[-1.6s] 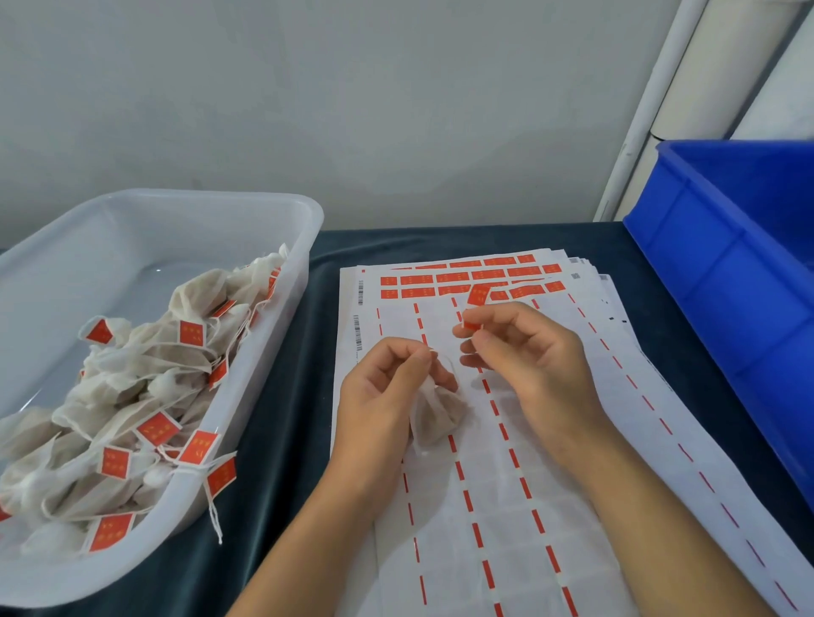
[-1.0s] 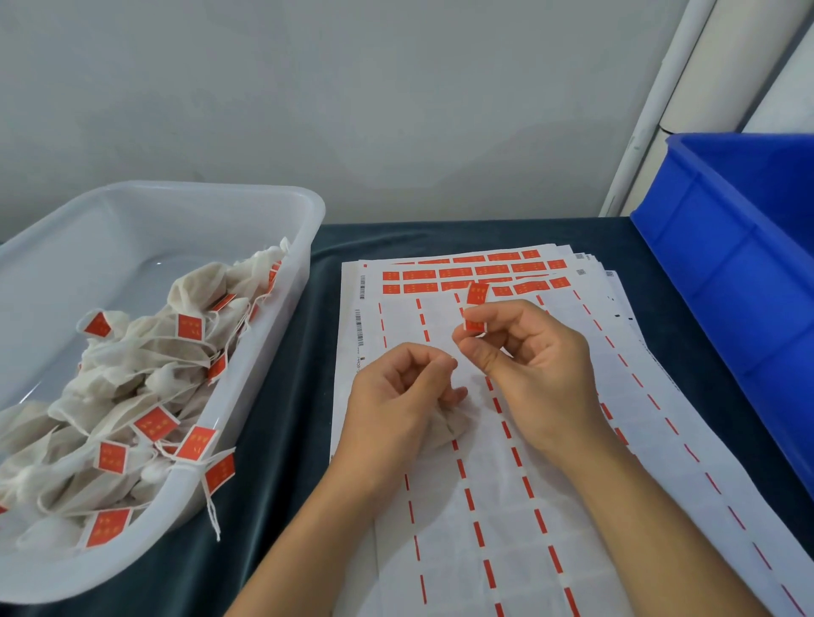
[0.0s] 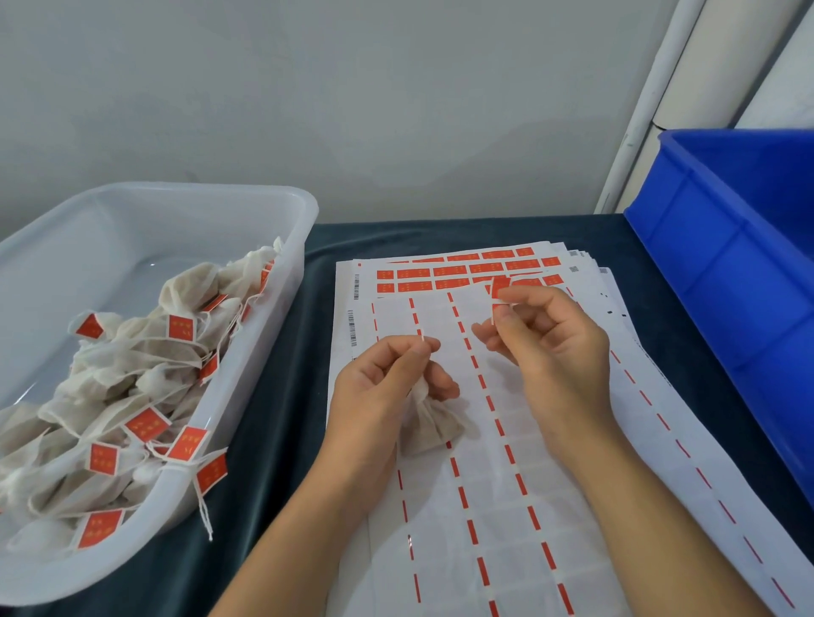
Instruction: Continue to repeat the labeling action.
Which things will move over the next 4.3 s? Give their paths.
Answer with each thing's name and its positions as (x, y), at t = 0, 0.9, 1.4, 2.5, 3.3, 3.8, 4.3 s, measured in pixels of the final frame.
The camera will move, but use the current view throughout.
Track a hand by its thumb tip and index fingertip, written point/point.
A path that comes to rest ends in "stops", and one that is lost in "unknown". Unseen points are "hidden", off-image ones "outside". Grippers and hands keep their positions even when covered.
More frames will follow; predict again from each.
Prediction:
white cloth tea bag with string: (429, 424) (439, 435) (439, 437) (424, 440) (433, 436) (433, 436) (439, 432)
red sticker label: (501, 291) (456, 337) (453, 341) (441, 350) (442, 354) (441, 354) (453, 342)
left hand: (424, 342)/(444, 350) (440, 354)/(457, 366) (439, 355)/(459, 367) (431, 354)/(444, 375) (438, 353)/(445, 375) (440, 351)/(443, 375) (446, 355)/(446, 361)
right hand: (501, 304)/(502, 291) (459, 339)/(451, 330) (456, 343)/(451, 333) (469, 343)/(443, 339) (462, 342)/(451, 362) (456, 347)/(440, 357) (462, 338)/(459, 349)

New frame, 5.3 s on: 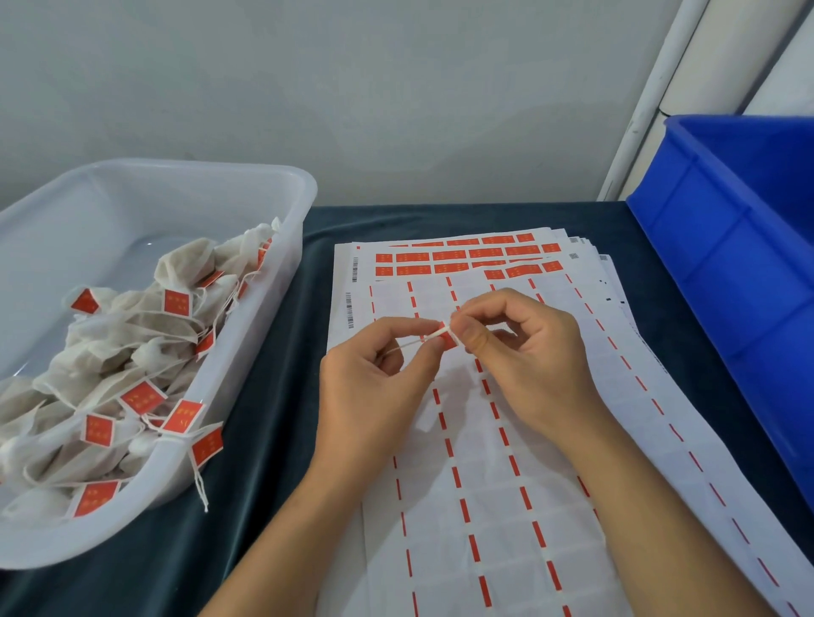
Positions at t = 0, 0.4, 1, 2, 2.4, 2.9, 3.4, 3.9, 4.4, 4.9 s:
red sticker label: (446, 337) (448, 343) (446, 345) (440, 339) (439, 347) (448, 354) (446, 354) (446, 355) (445, 341) (439, 339)
left hand: (440, 334)/(437, 328) (439, 338)/(441, 333) (434, 337)/(438, 334) (422, 333)/(431, 339) (426, 335)/(437, 346) (433, 336)/(441, 348) (434, 338)/(441, 346) (433, 341)/(439, 347) (424, 339)/(433, 349) (421, 337)/(431, 350)
right hand: (462, 314)/(454, 315) (464, 314)/(457, 317) (465, 317)/(455, 320) (438, 347)/(440, 320) (444, 338)/(434, 332) (449, 333)/(440, 338) (449, 336)/(443, 342) (448, 340)/(443, 345) (434, 347)/(427, 351) (433, 345)/(432, 351)

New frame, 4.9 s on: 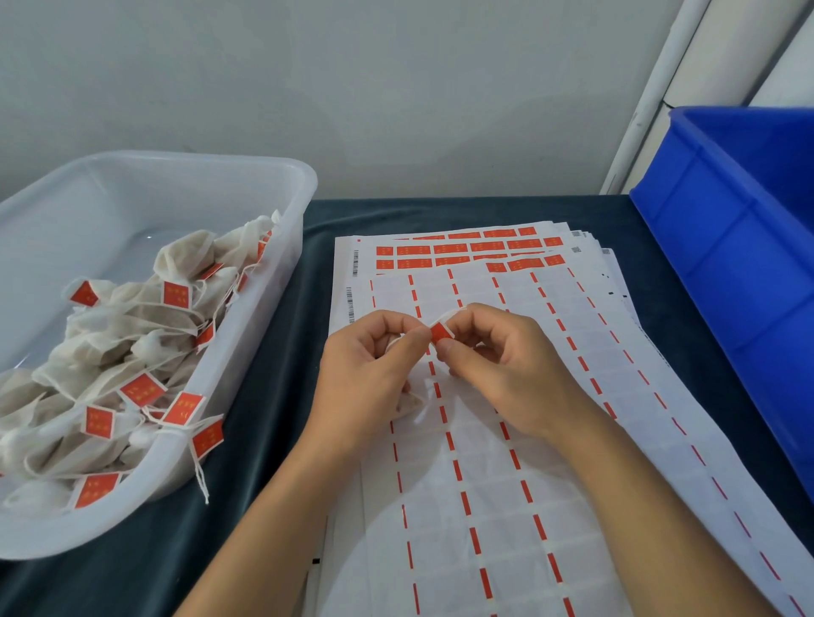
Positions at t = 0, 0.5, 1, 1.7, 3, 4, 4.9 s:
white cloth tea bag with string: (408, 402) (408, 403) (416, 404) (414, 405) (148, 338) hidden hidden
left hand: (423, 331)/(432, 343) (424, 329)/(433, 341) (436, 334)/(440, 343) (434, 334)/(437, 338) (93, 303)/(126, 295) (526, 352)/(539, 299) outside
right hand: (435, 338)/(433, 344) (433, 341)/(429, 342) (448, 331)/(443, 338) (450, 323)/(447, 326) (132, 357)/(67, 302) (523, 382)/(497, 352) outside

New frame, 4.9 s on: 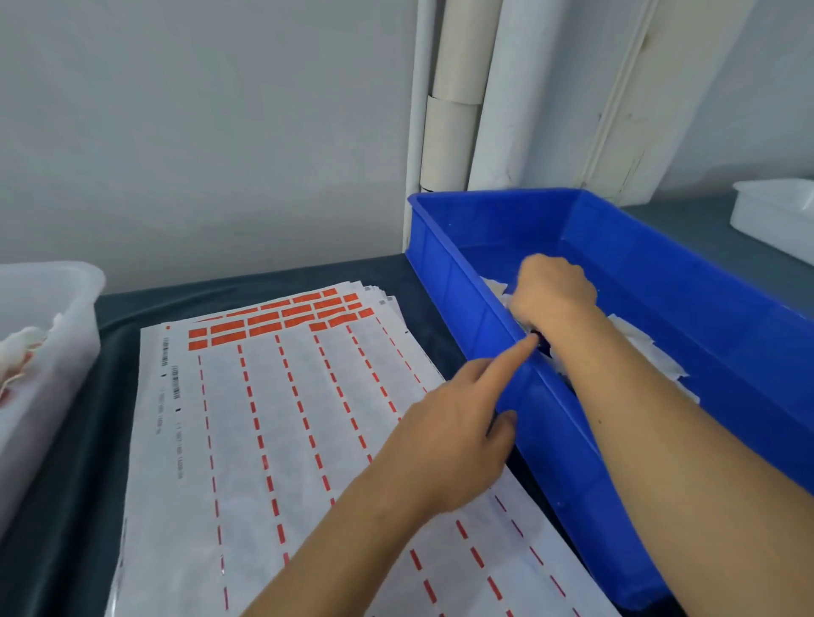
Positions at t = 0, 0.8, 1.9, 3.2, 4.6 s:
white cloth tea bag with string: hidden hidden (268, 373) (260, 379) (270, 394)
left hand: (516, 406)/(533, 329) (507, 414)/(529, 340) (286, 371)/(244, 320) (274, 369)/(287, 374) (261, 366)/(292, 378)
right hand: (520, 299)/(532, 293) (534, 284)/(535, 281) (264, 341)/(240, 338) (309, 339)/(309, 346) (283, 361)/(273, 334)

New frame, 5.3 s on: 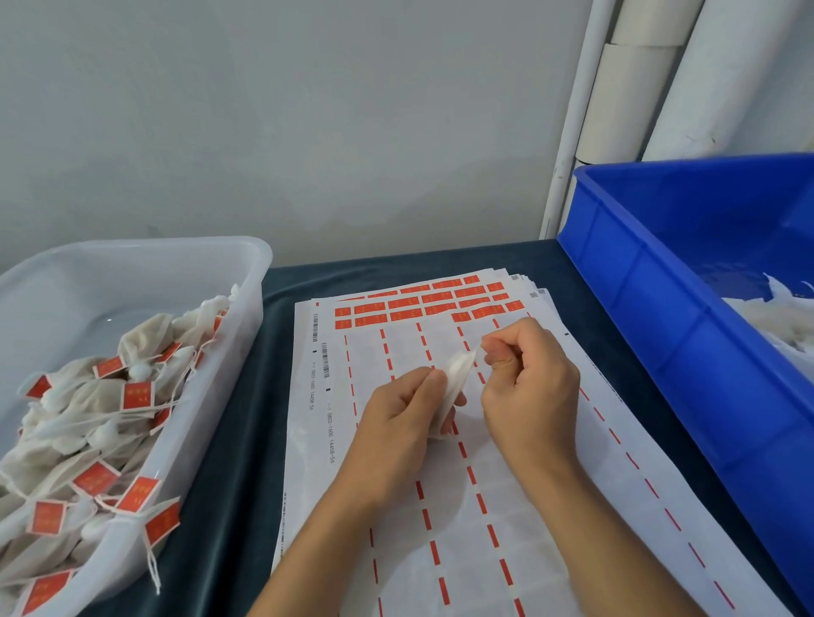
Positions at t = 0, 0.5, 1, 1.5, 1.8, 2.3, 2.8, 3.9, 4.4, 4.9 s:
white cloth tea bag with string: (450, 388) (413, 384) (422, 376) (419, 388) (431, 391) (408, 378) (404, 377) (403, 377) (408, 381) (407, 385)
left hand: (442, 362)/(468, 399) (411, 355)/(437, 379) (434, 363)/(452, 395) (433, 378)/(442, 388) (441, 384)/(458, 385) (420, 362)/(423, 361) (413, 362)/(421, 363) (414, 355)/(438, 378) (426, 364)/(439, 383) (414, 366)/(424, 373)
right hand: (490, 343)/(489, 346) (459, 353)/(459, 351) (434, 363)/(438, 363) (443, 360)/(438, 362) (452, 355)/(444, 359) (429, 373)/(425, 375) (433, 371)/(420, 350) (425, 383)/(430, 361) (429, 377)/(436, 369) (444, 359)/(446, 356)

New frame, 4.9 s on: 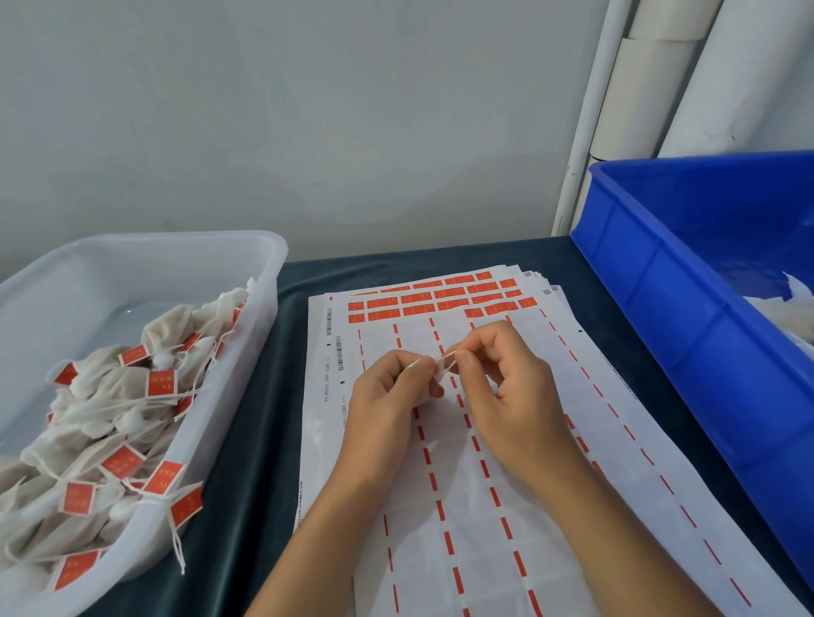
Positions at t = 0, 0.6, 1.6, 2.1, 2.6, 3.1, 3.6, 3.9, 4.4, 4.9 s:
white cloth tea bag with string: (422, 378) (443, 385) (428, 411) stops
left hand: (429, 359)/(439, 366) (440, 369)/(465, 373) (421, 357)/(443, 367) stops
right hand: (459, 352)/(461, 350) (501, 329)/(498, 330) (504, 288)/(497, 301) (458, 304)/(482, 306) (466, 298)/(473, 319) (466, 300)/(477, 310) (469, 301)/(477, 304) (458, 309)/(470, 322) (467, 306)/(472, 320) (469, 306)/(471, 325)

